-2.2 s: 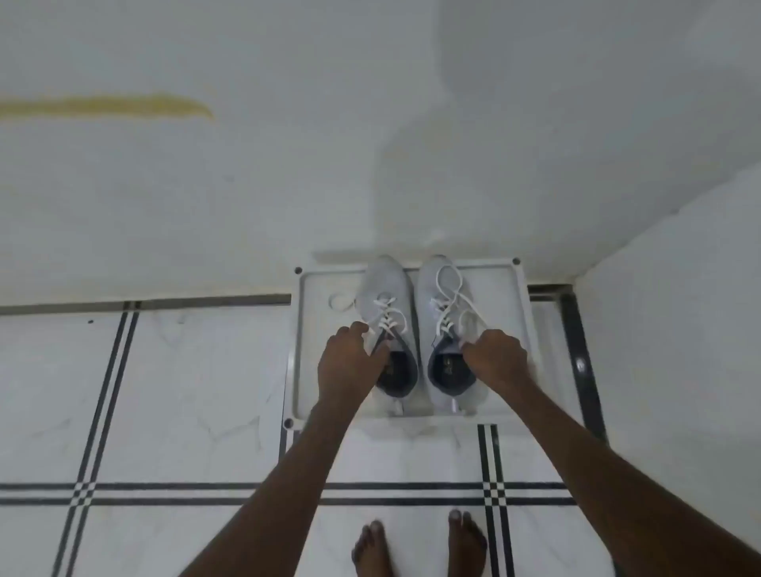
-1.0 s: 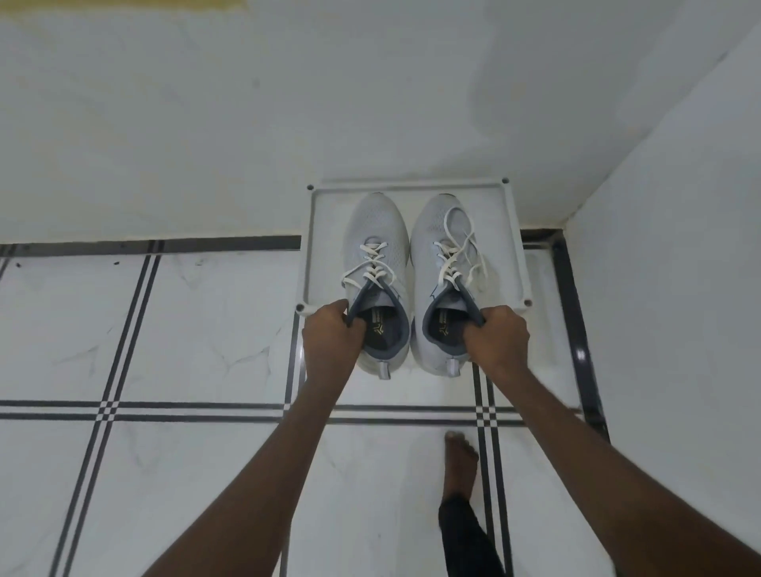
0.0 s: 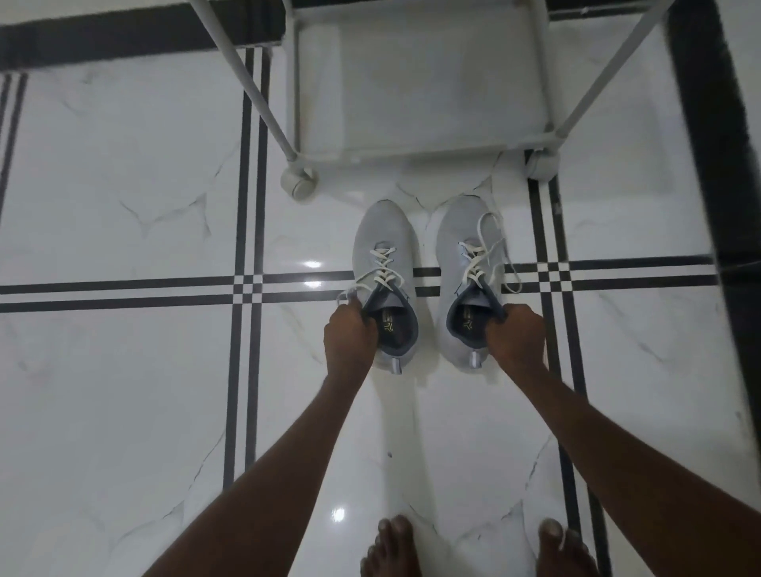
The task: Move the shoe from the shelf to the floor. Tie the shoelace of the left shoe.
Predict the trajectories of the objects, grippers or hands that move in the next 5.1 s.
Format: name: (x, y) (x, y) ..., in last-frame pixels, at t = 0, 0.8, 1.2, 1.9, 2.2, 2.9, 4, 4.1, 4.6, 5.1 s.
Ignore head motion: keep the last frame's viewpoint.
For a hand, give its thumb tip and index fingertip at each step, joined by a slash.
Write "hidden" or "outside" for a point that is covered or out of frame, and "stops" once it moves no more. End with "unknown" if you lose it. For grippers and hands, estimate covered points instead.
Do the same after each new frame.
grey sneaker with white laces: (386, 283) (344, 276) (331, 287) (332, 288) (334, 290) (335, 300) (321, 304) stops
left hand: (359, 319)/(359, 313) (327, 299)/(325, 302) (322, 311)/(310, 290) (310, 293)/(314, 292) (299, 292)/(310, 289) (275, 287)/(280, 287) (272, 284)/(272, 291) (285, 265)/(284, 269) (324, 279)/(319, 286) (304, 270)/(304, 269)
right hand: (500, 325)/(497, 328) (363, 263)/(365, 266) (330, 257)/(327, 263) (346, 293)/(334, 279) (363, 284)/(356, 285) (367, 281)/(374, 303) (346, 259)/(348, 264) (339, 256)/(344, 261) (333, 258)/(320, 266) (322, 281)/(308, 277)

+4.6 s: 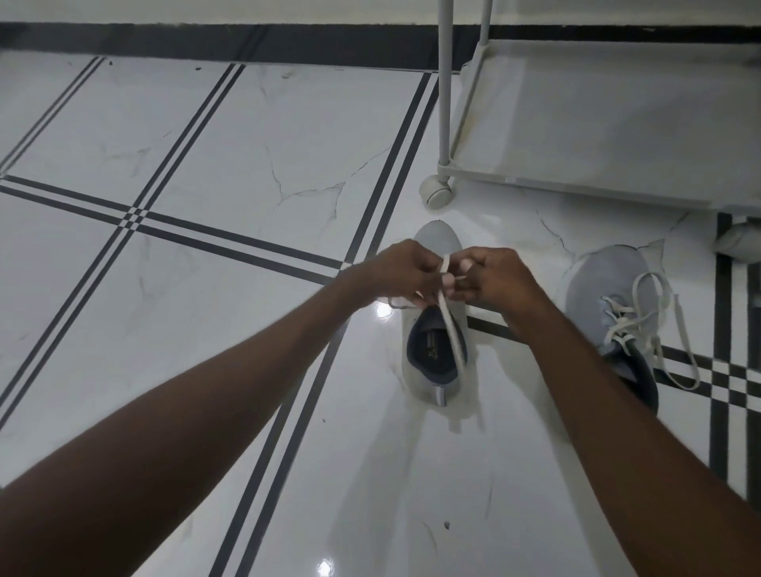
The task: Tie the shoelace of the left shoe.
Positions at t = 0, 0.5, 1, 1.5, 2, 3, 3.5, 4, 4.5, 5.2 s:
left hand: (451, 281)/(438, 290) (428, 268)/(428, 267) (440, 263)/(432, 268) (391, 298)/(382, 281) (423, 302)/(421, 296) (380, 317)/(393, 321) (402, 305)/(399, 321) (418, 276)/(421, 279) (418, 302)/(432, 285) (429, 285)/(430, 295)
right hand: (465, 265)/(446, 269) (442, 287)/(428, 279) (465, 271)/(463, 269) (510, 307)/(501, 292) (450, 309)/(443, 287) (475, 327)/(470, 325) (460, 317)/(466, 321) (443, 293)/(440, 292) (433, 292)/(423, 282) (427, 297)/(425, 283)

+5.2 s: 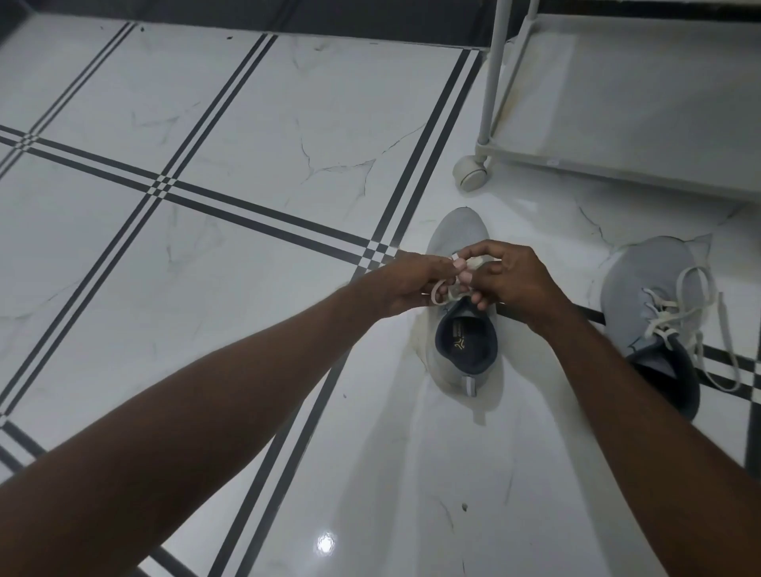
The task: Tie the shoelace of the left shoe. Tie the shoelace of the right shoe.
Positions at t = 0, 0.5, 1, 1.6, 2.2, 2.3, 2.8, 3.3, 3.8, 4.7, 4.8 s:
grey sneaker with white laces: (654, 325) (654, 325) (654, 325) (654, 325) (654, 325) (654, 325) (654, 325) (654, 325) (689, 343) stops
left hand: (463, 265)/(464, 275) (457, 279)/(461, 274) (468, 274)/(462, 273) (431, 289)/(430, 289) (430, 303)/(423, 305) (427, 304)/(419, 306) (419, 314)/(412, 317) (484, 247)/(488, 251) (669, 339)/(652, 326) (556, 311)/(532, 312) (601, 315)/(589, 297)
right hand: (462, 276)/(459, 262) (475, 279)/(471, 273) (480, 278)/(472, 277) (504, 272)/(505, 273) (506, 283)/(508, 275) (506, 287)/(508, 277) (514, 290)/(509, 285) (523, 250)/(526, 259) (691, 345)/(691, 341) (701, 372)/(708, 373) (702, 362)/(700, 359)

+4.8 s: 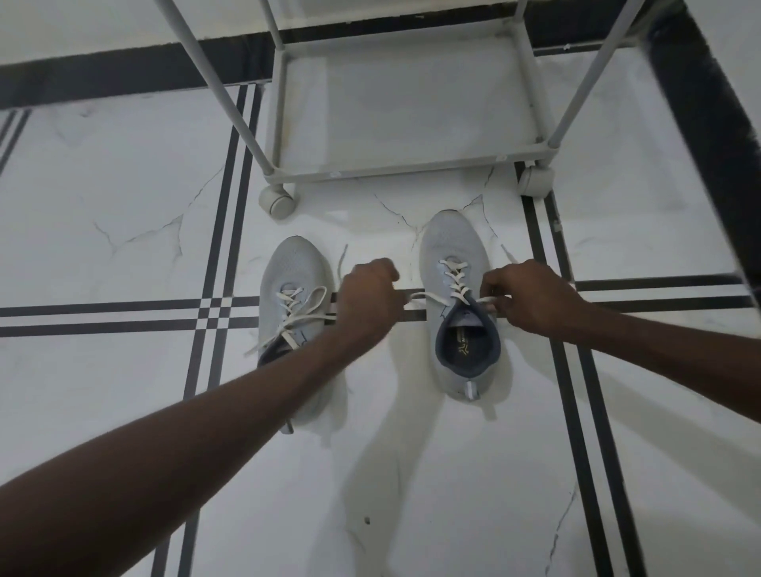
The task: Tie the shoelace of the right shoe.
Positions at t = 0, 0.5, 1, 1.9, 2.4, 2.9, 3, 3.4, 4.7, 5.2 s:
left hand: (408, 296)/(397, 283) (410, 305)/(420, 305) (403, 280)/(392, 286) (483, 278)/(480, 291) (455, 257)/(450, 271) (435, 259)/(438, 259) (439, 260)/(439, 258) (425, 272)/(418, 271) (447, 259)/(448, 253) (419, 294)/(412, 279)
right hand: (490, 304)/(488, 302) (512, 308)/(503, 308) (512, 271)/(529, 286) (481, 213)/(473, 218) (457, 260)/(454, 269) (455, 265)/(446, 265) (456, 273)/(444, 273) (509, 225)/(518, 232) (459, 267)/(458, 264) (487, 296)/(475, 286)

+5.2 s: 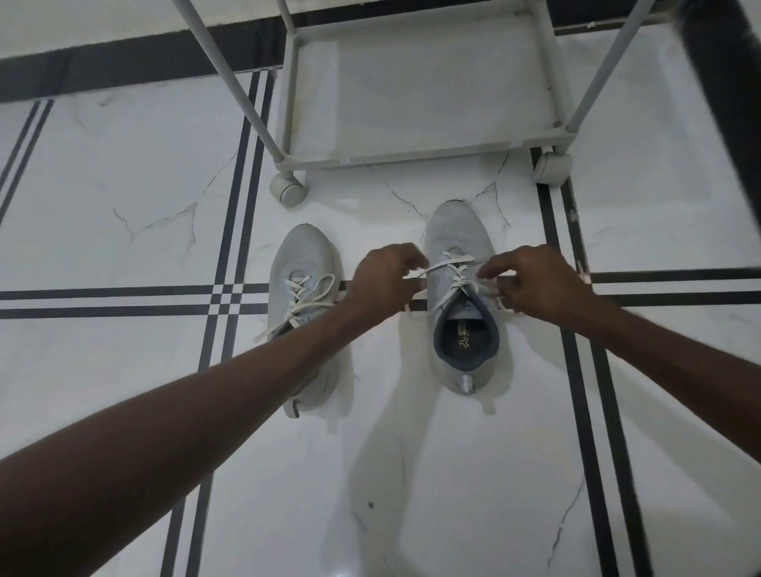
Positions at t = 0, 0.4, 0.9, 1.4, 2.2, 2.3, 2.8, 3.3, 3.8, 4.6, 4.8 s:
grey sneaker with white laces: (461, 295) (461, 295) (460, 293) (454, 297) (453, 296) (453, 298) (454, 313) (455, 314) (454, 312) (459, 293) (459, 298)
left hand: (426, 283)/(420, 268) (428, 289)/(444, 284) (406, 306)/(412, 308) (416, 277)/(415, 289) (438, 270)/(452, 266) (440, 270)/(453, 270) (445, 289)/(449, 289) (455, 285)/(459, 291) (450, 293)/(442, 289) (402, 294)/(414, 301) (413, 305)/(412, 311)
right hand: (496, 287)/(484, 275) (486, 291)/(484, 290) (515, 303)/(505, 301) (495, 286)/(492, 290) (462, 283)/(451, 271) (460, 280)/(452, 269) (462, 294)/(446, 275) (458, 302)/(456, 278) (462, 304)/(461, 290) (495, 294)/(494, 296) (495, 293)/(489, 295)

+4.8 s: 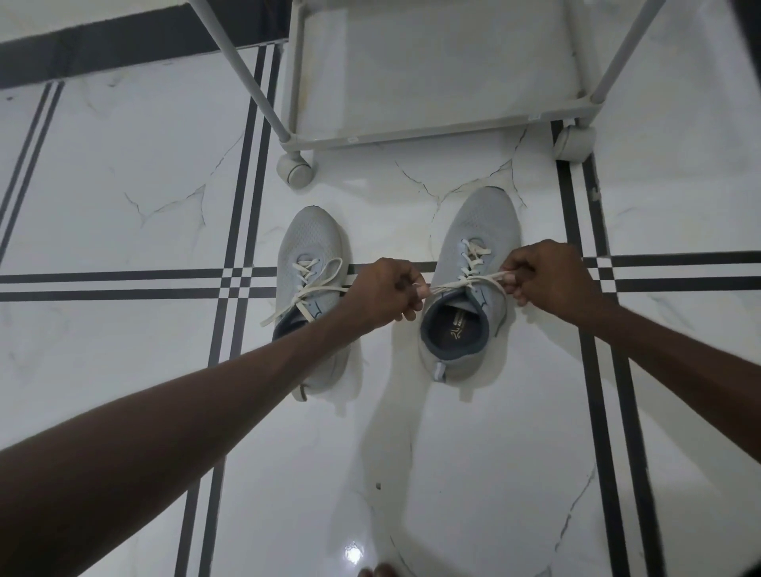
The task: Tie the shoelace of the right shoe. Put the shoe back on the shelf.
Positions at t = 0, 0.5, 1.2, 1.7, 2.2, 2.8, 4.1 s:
grey sneaker with white laces: (470, 282) (471, 280) (470, 280) (469, 282) (458, 287) (429, 287) hidden
left hand: (421, 289)/(420, 295) (421, 287)/(421, 282) (425, 275)/(435, 274) (403, 301)/(415, 301) (408, 315)/(405, 314) (302, 348)/(287, 319) unknown
right hand: (508, 278)/(501, 279) (501, 274)/(507, 282) (502, 277)/(507, 283) (509, 281)/(509, 286) (489, 279)/(491, 278) (430, 324)/(450, 284) unknown

